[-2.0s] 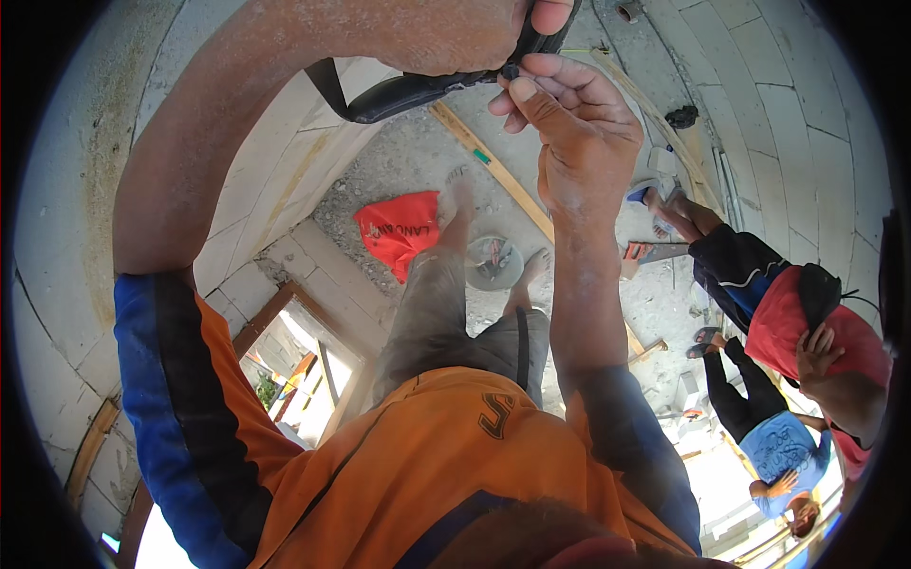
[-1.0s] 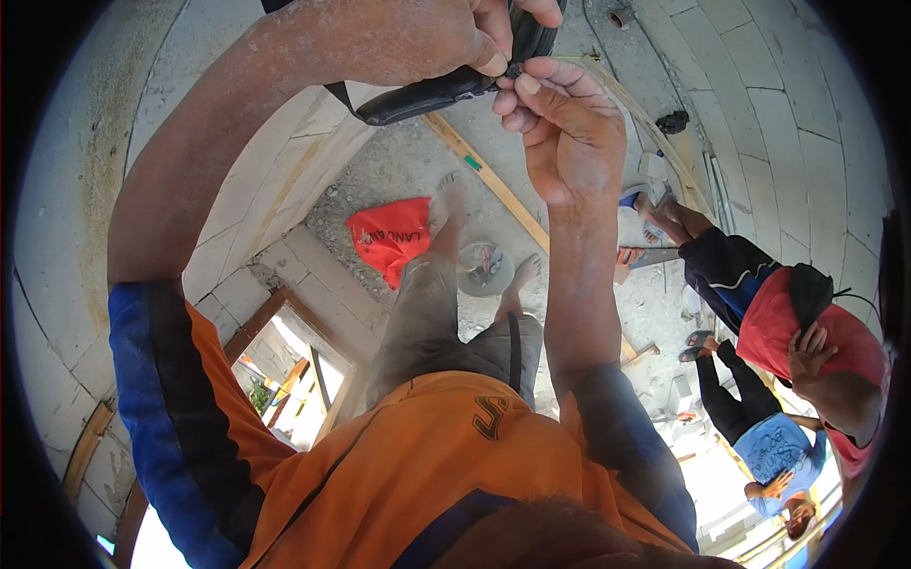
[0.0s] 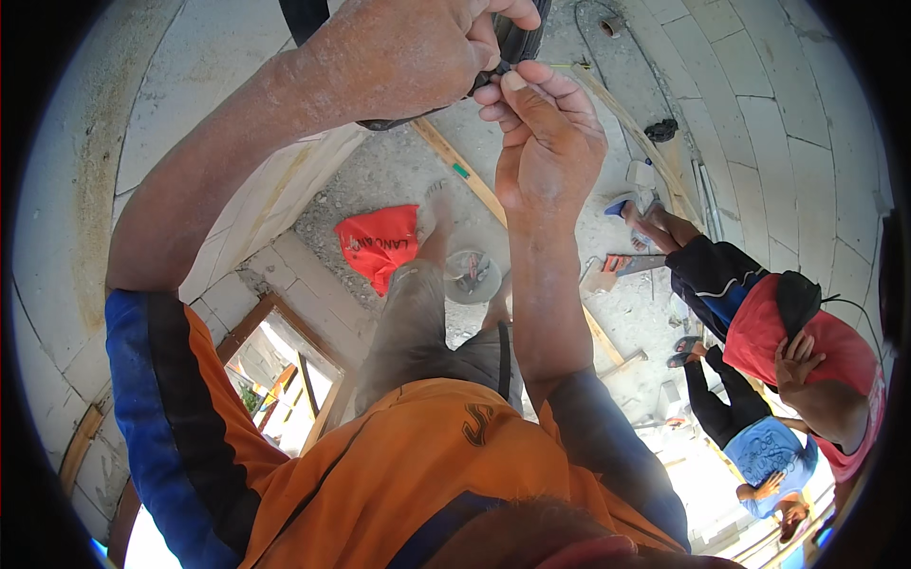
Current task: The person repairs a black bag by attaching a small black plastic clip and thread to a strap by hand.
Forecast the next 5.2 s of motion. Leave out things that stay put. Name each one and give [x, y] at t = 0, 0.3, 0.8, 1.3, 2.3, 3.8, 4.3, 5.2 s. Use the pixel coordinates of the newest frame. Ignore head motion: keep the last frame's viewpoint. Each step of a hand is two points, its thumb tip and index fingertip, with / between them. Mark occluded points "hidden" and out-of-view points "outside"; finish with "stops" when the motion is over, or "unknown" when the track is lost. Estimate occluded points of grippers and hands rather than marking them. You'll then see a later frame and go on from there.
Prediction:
black bag with strap: [510, 40] [478, 79] [482, 74] [525, 43] [486, 37] [412, 47] [416, 45] [408, 45]
left hand: [488, 46]/[521, 14] [500, 43]/[527, 17] [492, 37]/[523, 18] [500, 44]/[531, 35] [482, 101]/[524, 16] [417, 98]/[424, 93] [414, 100]/[424, 92] [399, 93]/[425, 95]
right hand: [517, 77]/[525, 60] [527, 72]/[530, 57] [530, 71]/[531, 58] [526, 73]/[524, 54] [459, 61]/[449, 61] [444, 74]/[436, 69] [440, 76]/[433, 69] [432, 81]/[425, 76]

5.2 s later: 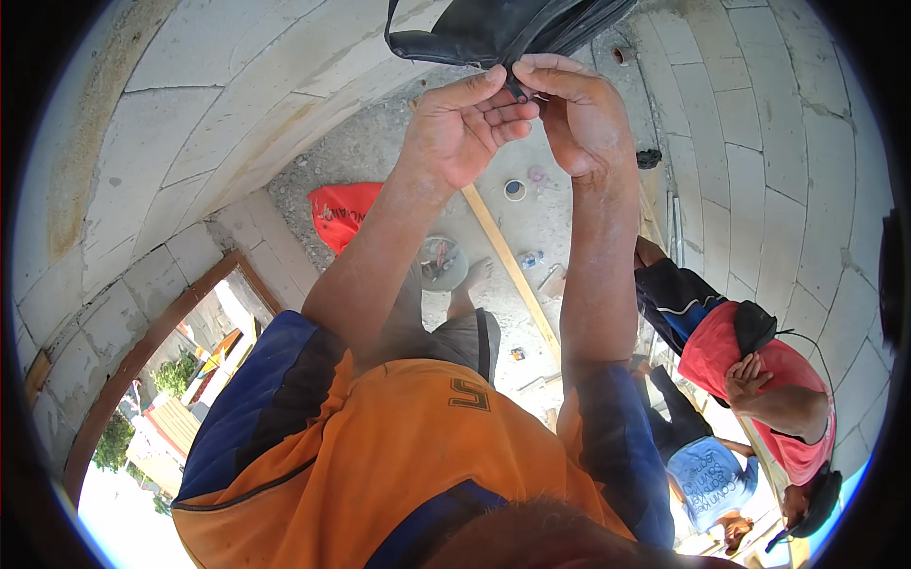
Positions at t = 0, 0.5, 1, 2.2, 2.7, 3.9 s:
black bag with strap: [512, 27] [506, 27] [502, 25] [490, 37] [489, 26] [474, 23]
left hand: [489, 65]/[508, 74] [479, 64]/[494, 67] [458, 60]/[469, 68] [445, 65]/[461, 72] [425, 62]/[454, 73] [426, 58]/[458, 65]
right hand: [526, 65]/[515, 58] [523, 74]/[513, 58] [557, 58]/[554, 34] [507, 73]/[498, 60] [491, 70]/[485, 54] [491, 62]/[490, 52]

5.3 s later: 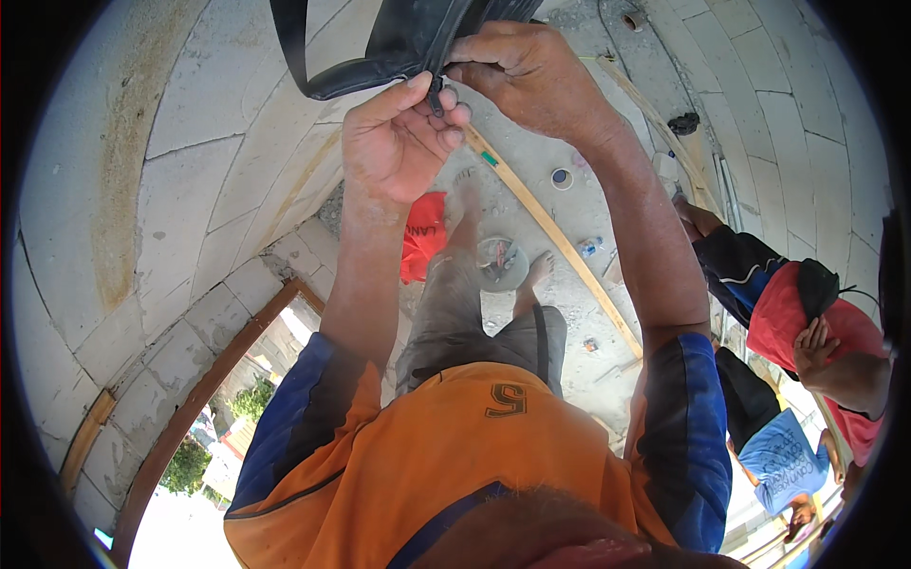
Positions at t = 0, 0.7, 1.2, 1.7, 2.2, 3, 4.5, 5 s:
black bag with strap: [431, 31] [427, 46] [433, 52] [450, 29] [459, 25] [444, 1] [468, 3] [504, 8]
left hand: [404, 76]/[429, 76] [409, 73]/[439, 70] [431, 76]/[454, 74] [440, 62]/[460, 64] [462, 58]/[475, 57] [467, 13]/[484, 19] [480, 20]/[496, 19] [499, 34]/[511, 33]
right hand: [457, 67]/[440, 53] [473, 62]/[467, 58] [476, 64]/[477, 69] [500, 63]/[491, 67] [511, 64]/[495, 64] [511, 21]/[526, 31] [530, 35]/[523, 31] [533, 35]/[528, 31]

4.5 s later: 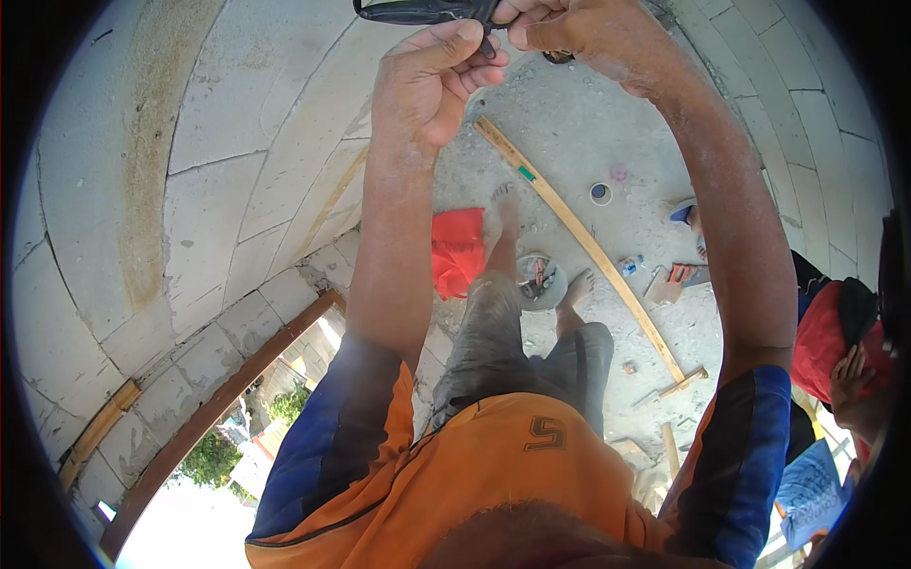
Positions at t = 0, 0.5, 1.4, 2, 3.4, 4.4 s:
black bag with strap: [448, 10] [493, 10] [498, 28] [504, 16] [512, 36] outside
left hand: [463, 26]/[483, 23] [491, 39]/[507, 37] [494, 66]/[508, 63] [496, 55]/[510, 53] [529, 71]/[542, 72] [490, 90]/[505, 94]
right hand: [517, 35]/[513, 32] [527, 36]/[524, 33] [538, 58]/[538, 42] [544, 35]/[541, 27] [556, 51]/[561, 43] [535, 87]/[556, 63]

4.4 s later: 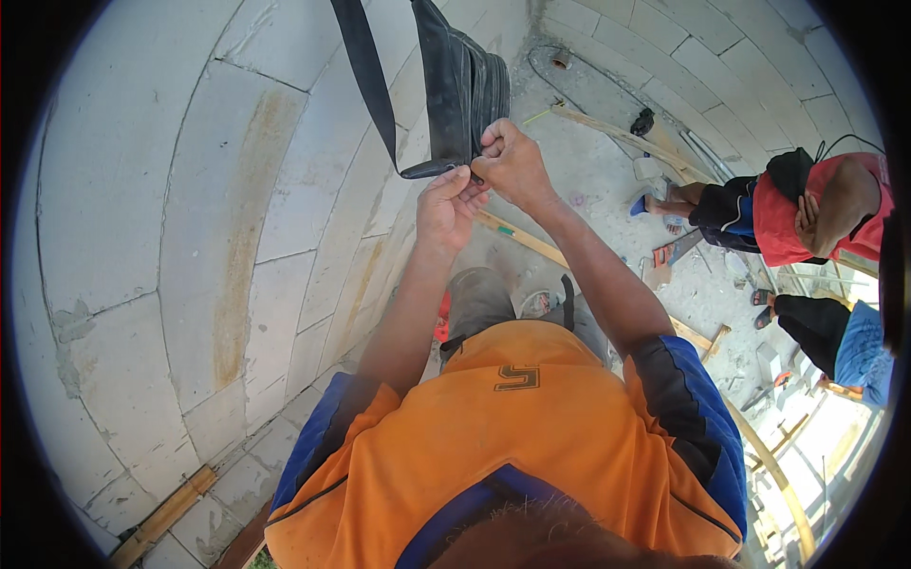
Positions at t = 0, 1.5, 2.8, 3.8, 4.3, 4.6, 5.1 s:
black bag with strap: [461, 92] [396, 167] [392, 41] [338, 75] [336, 74] [331, 74] [323, 87]
left hand: [461, 165]/[469, 165] [374, 204]/[384, 207] [372, 106]/[374, 103] [345, 130]/[324, 127] [350, 135]/[330, 123] [338, 130]/[322, 117] [324, 125]/[303, 110]
right hand: [481, 156]/[486, 140] [410, 203]/[403, 201] [399, 93]/[394, 92] [361, 122]/[351, 116] [349, 123]/[341, 118] [349, 121]/[342, 116] [337, 109]/[329, 105]

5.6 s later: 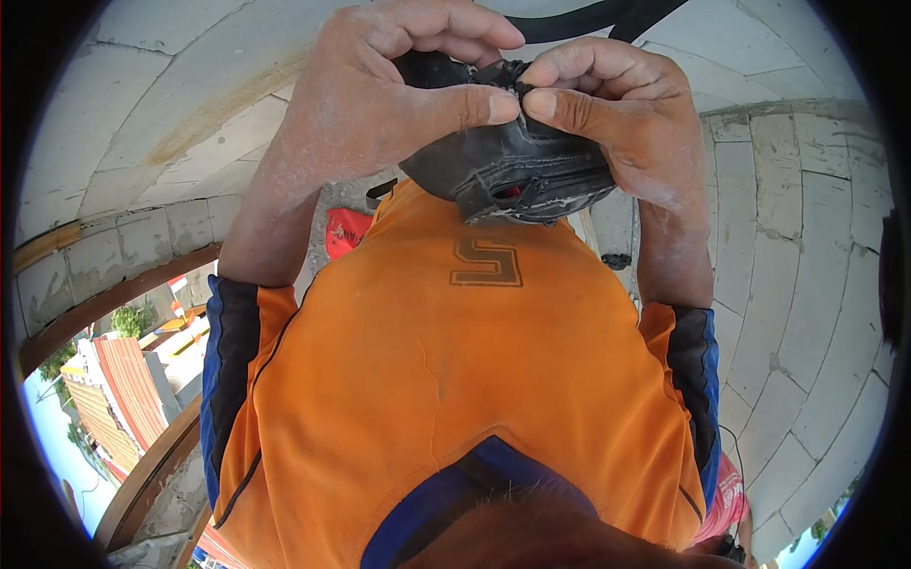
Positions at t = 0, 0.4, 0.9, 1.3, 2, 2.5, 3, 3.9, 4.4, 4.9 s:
black bag with strap: [520, 154] [509, 161] [493, 159] [501, 158] [513, 156] [515, 160] [526, 158] [521, 149] stops
left hand: [500, 117]/[507, 59] [484, 129]/[491, 78] [465, 121]/[459, 81] [471, 104]/[461, 60] [489, 94]/[463, 39] [489, 100]/[463, 50] [501, 108]/[484, 67] [498, 100]/[470, 69] stops
right hand: [538, 97]/[530, 80] [532, 112]/[526, 69] [519, 107]/[530, 80] [514, 102]/[526, 76] [528, 100]/[547, 52] [511, 105]/[541, 53] [540, 112]/[576, 59] [534, 105]/[568, 51] [543, 100]/[555, 41] [536, 113]/[542, 46]

